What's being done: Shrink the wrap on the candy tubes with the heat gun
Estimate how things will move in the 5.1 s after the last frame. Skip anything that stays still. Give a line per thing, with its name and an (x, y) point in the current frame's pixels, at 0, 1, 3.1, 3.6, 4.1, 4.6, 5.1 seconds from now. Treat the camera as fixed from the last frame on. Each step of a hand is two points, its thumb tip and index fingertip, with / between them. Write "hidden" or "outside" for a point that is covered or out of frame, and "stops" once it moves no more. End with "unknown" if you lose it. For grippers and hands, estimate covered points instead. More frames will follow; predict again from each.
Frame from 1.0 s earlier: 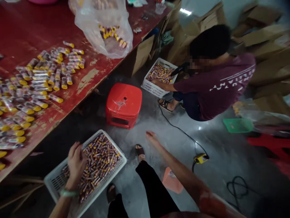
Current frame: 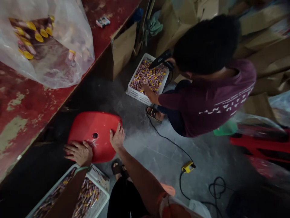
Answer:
red plastic stool: (95, 136) (95, 138) (95, 144) (94, 140) (92, 136) (83, 143) (83, 143)
right hand: (111, 130)/(119, 123) (112, 131)/(119, 126) (91, 128)/(96, 126) unknown

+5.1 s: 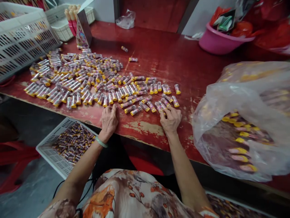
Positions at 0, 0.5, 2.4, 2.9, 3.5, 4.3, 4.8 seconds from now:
bunch of yellow-capped candy tubes: (145, 105) (145, 105) (145, 105) (145, 105) (145, 105) (147, 102) (138, 105)
left hand: (114, 112)/(115, 105) (118, 107)/(117, 103) unknown
right hand: (163, 111)/(162, 111) (160, 113)/(160, 110) (168, 104)/(167, 104) (174, 101)/(169, 102) (164, 102)/(161, 104) (173, 88)/(171, 87) (145, 96)/(148, 93)

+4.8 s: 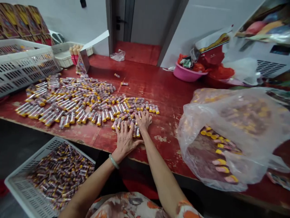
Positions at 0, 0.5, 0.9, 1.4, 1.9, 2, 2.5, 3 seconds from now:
yellow-capped candy tube: hidden (141, 122) (144, 131) (146, 131) (145, 132) (143, 135) (141, 134) hidden
bunch of yellow-capped candy tubes: (130, 122) (129, 123) (128, 124) (128, 125) (127, 123) (128, 123) (129, 125) (118, 127)
left hand: (142, 140)/(133, 123) (127, 134)/(122, 124) (125, 133)/(124, 128) (125, 134)/(125, 130) (125, 131)/(120, 124) (126, 132)/(122, 124) (126, 133)/(120, 121) (116, 136)/(114, 127)
right hand: (137, 115)/(139, 112) (139, 122)/(139, 118) (142, 127)/(144, 125) (146, 127)/(145, 124) (141, 132)/(142, 128) (137, 136)/(139, 130) (132, 137)/(137, 126) (117, 141)/(118, 132)

